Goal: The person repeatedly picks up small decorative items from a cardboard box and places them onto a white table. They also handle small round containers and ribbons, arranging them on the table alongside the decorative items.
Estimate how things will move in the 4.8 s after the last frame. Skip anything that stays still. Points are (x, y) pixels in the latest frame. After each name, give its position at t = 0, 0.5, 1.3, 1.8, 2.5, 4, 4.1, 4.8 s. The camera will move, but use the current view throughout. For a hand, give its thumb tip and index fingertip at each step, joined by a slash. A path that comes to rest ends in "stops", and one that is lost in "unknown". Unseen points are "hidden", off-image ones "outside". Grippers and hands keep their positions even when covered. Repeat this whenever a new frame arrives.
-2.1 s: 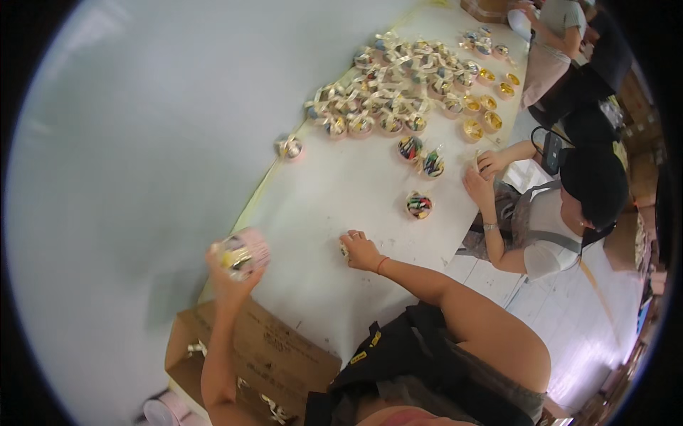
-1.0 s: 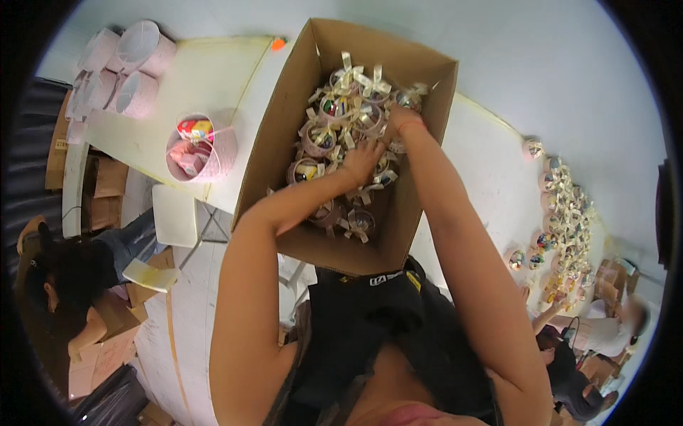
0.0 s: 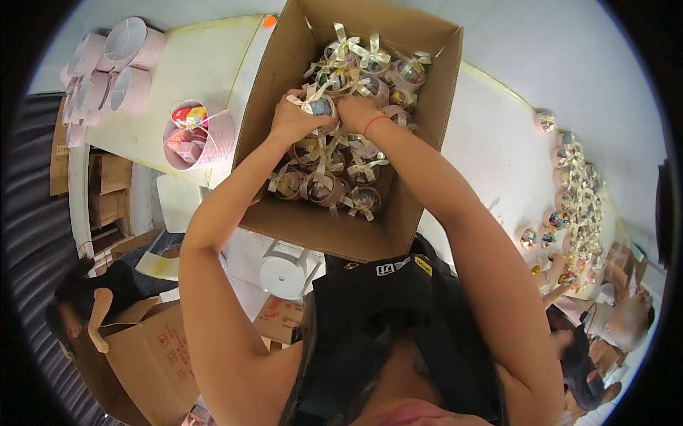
pink gift box with ribbon: (319, 110) (370, 95) (363, 91) hidden hidden hidden hidden hidden
pink gift box with ribbon: (545, 121) (545, 121) (545, 121) (545, 121) (545, 121) (360, 125) (360, 115) (342, 94)
pink gift box with ribbon: hidden hidden hidden hidden (561, 178) (505, 143) (495, 107) (392, 75)
left hand: (329, 120)/(305, 97) (376, 111)/(351, 93) (344, 159)/(367, 135) (347, 141)/(353, 120) (535, 120)/(543, 107) (360, 140)/(352, 105) (366, 130)/(357, 100) (363, 120)/(360, 95)
right hand: (344, 130)/(345, 113) (377, 169)/(362, 138) (339, 187)/(335, 162) (363, 158)/(358, 113) (546, 167)/(561, 171) (490, 151)/(510, 133) (474, 112)/(505, 82) (386, 94)/(397, 70)

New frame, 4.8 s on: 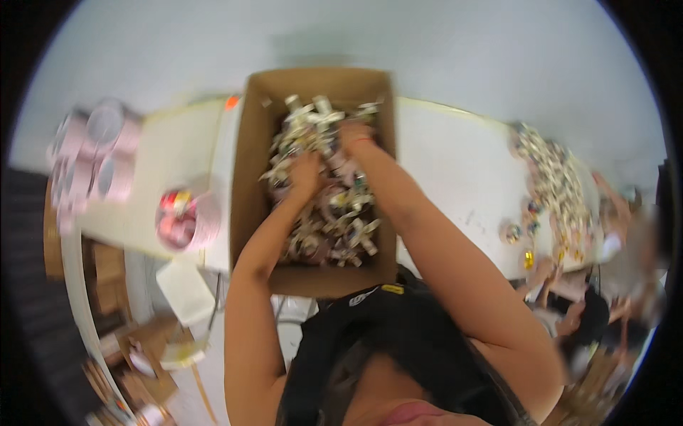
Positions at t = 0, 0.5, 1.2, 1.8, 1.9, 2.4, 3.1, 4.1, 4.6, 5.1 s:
pink gift box with ribbon: (526, 132) (526, 132) (525, 130) (483, 156) (484, 141) (332, 201) (335, 199) hidden hidden hidden
pink gift box with ribbon: (523, 151) (523, 151) (510, 152) (434, 223) (433, 228) (445, 160) (354, 169) hidden hidden hidden
pink gift box with ribbon: hidden hidden (519, 155) (447, 199) (452, 198) hidden hidden (434, 217) (436, 233) (443, 232)
pink gift box with ribbon: hidden hidden (538, 188) (538, 188) (538, 188) (538, 188) (538, 188) (538, 188) (530, 194) (465, 90)
left hand: (333, 177)/(325, 155) (449, 99)/(453, 90) (520, 138)/(524, 125) (474, 169)/(476, 144) (473, 159)/(467, 123) (334, 218)/(325, 179) (339, 235)/(354, 208) (510, 206)/(519, 198) (523, 198)/(533, 186) (475, 117)/(464, 75)
right hand: (347, 148)/(352, 123) (492, 150)/(500, 146) (502, 157)/(515, 146) (431, 234)/(439, 211) (430, 236)/(437, 214) (432, 175)/(449, 149) (363, 212)/(345, 173) (431, 219)/(450, 201) (437, 239)/(443, 221) (441, 239)/(450, 218)

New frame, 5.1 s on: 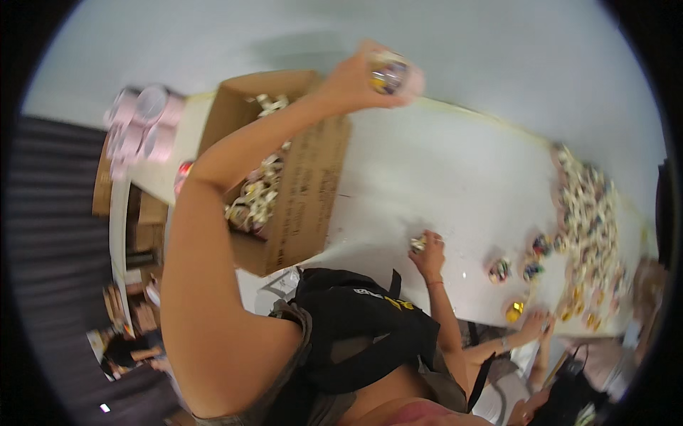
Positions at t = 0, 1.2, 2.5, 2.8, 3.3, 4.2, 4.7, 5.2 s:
pink gift box with ribbon: (560, 152) (560, 152) (429, 128) (251, 88) (254, 166) hidden hidden hidden
pink gift box with ribbon: hidden hidden (459, 176) (408, 176) (259, 126) hidden hidden hidden
pink gift box with ribbon: hidden hidden (554, 148) (554, 148) (554, 148) (554, 148) (551, 146) (482, 138)
pink gift box with ribbon: hidden hidden (560, 170) (560, 170) (560, 170) (560, 170) (549, 167) (481, 160)
pink gift box with ribbon: hidden hidden hidden hidden hidden (580, 192) (573, 187) (520, 170)
left hand: (400, 108)/(385, 58) (290, 61)/(287, 36) (441, 145)/(452, 118) (261, 101)/(250, 66) (257, 182)/(250, 156) (472, 111)/(482, 96) (544, 160)/(559, 153) (476, 150)/(493, 135)
right hand: (411, 252)/(427, 230) (353, 113)/(368, 94) (455, 187)/(470, 170) (393, 180)/(415, 164) (252, 140)/(257, 110) (556, 200)/(577, 200) (550, 177)/(568, 171) (483, 171)/(499, 157)

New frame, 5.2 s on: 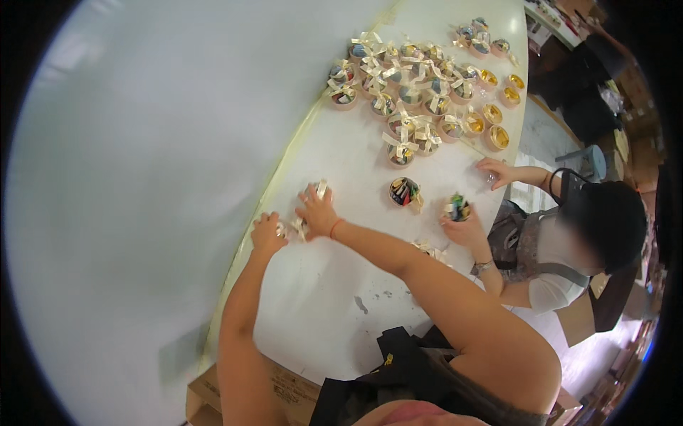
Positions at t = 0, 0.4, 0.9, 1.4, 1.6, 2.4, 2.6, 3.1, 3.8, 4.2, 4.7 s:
pink gift box with ribbon: (276, 229) (194, 392) outside stops
pink gift box with ribbon: (302, 227) (325, 314) (343, 322) (350, 318) (350, 324) (346, 332) (305, 378) (325, 412) hidden hidden hidden
pink gift box with ribbon: (318, 193) (321, 296) (320, 319) (326, 321) (323, 326) (324, 316) (307, 336) (239, 411) hidden hidden hidden
left hand: (287, 240)/(276, 214) (211, 394)/(182, 385) outside outside outside (350, 355)/(326, 340) (312, 414)/(279, 403) (323, 424)/(322, 416) outside outside (356, 203)/(352, 186)
right hand: (310, 239)/(300, 213) (331, 323)/(316, 310) (346, 341)/(325, 329) (355, 337)/(331, 330) (356, 340)/(331, 333) (333, 326)/(315, 316) (346, 324)/(327, 312) (254, 421)/(225, 409) (313, 419)/(297, 412) (298, 323)/(295, 306) (385, 157)/(406, 133)

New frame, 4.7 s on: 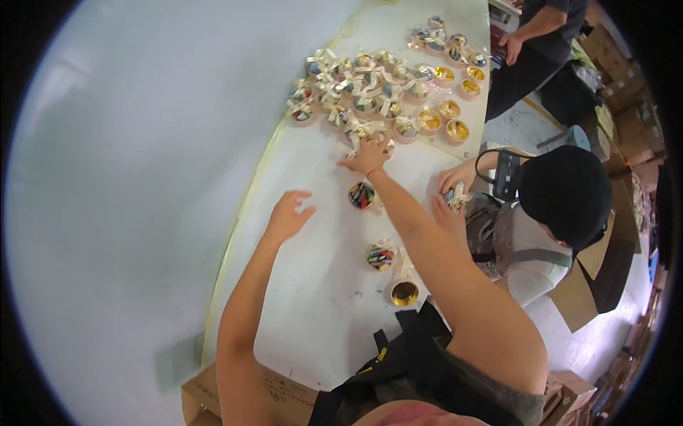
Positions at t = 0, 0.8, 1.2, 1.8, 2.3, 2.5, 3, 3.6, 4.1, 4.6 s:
pink gift box with ribbon: hidden (311, 192) (231, 313) outside outside outside hidden hidden hidden hidden
pink gift box with ribbon: (357, 136) (347, 168) (298, 240) (321, 273) (327, 320) (224, 376) (254, 406) hidden hidden hidden
pink gift box with ribbon: (380, 144) (354, 132) (275, 224) (286, 302) (286, 367) (286, 367) (286, 367) (308, 311) (202, 370) (212, 422)
pink gift box with ribbon: hidden (330, 121) hidden hidden hidden hidden hidden hidden (330, 111) (306, 189)
left hand: (314, 209)/(310, 194) (321, 196)/(307, 186) (238, 314)/(221, 306) outside outside outside outside (324, 322)/(305, 297) (217, 375)/(191, 367) (218, 419)/(203, 424)
right hand: (344, 163)/(364, 138) (349, 182)/(349, 152) (311, 243)/(294, 223) (326, 281)/(300, 262) (332, 331)/(313, 313) (239, 391)/(217, 371) (281, 409)/(262, 402) (335, 201)/(333, 178) (325, 126)/(335, 100) (309, 193)/(310, 168)

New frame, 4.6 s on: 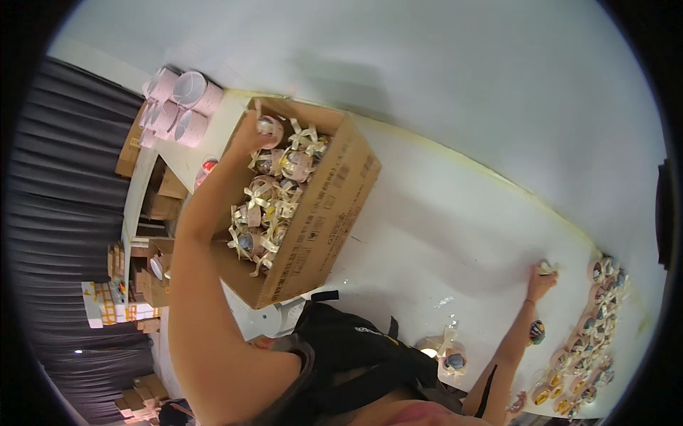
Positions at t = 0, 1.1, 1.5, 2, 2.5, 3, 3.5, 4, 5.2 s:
bunch of pink gift boxes with ribbons: (603, 298) (603, 298) (603, 298) (603, 298) (597, 298) (583, 284) (533, 265) (481, 260) (471, 263)
pink gift box with ribbon: hidden hidden hidden hidden hidden hidden hidden (436, 241) (316, 133)
pink gift box with ribbon: hidden hidden (595, 270) (595, 270) (595, 270) (567, 260) (511, 265) (440, 280) (398, 276)
left hand: (275, 141)/(261, 118) (289, 120)/(287, 107) (514, 168)/(524, 162) (601, 271)/(613, 260) (616, 291)/(627, 278) (591, 280)/(601, 262) (536, 261)/(547, 236) (446, 263)/(445, 225) (322, 150)/(317, 116)
right hand: (536, 266)/(555, 269) (327, 165)/(321, 132) (575, 307)/(586, 316) (609, 354)/(608, 360) (611, 331)/(612, 343) (599, 310)/(608, 314) (554, 266)/(575, 255) (456, 271)/(478, 246) (399, 291)/(409, 259)

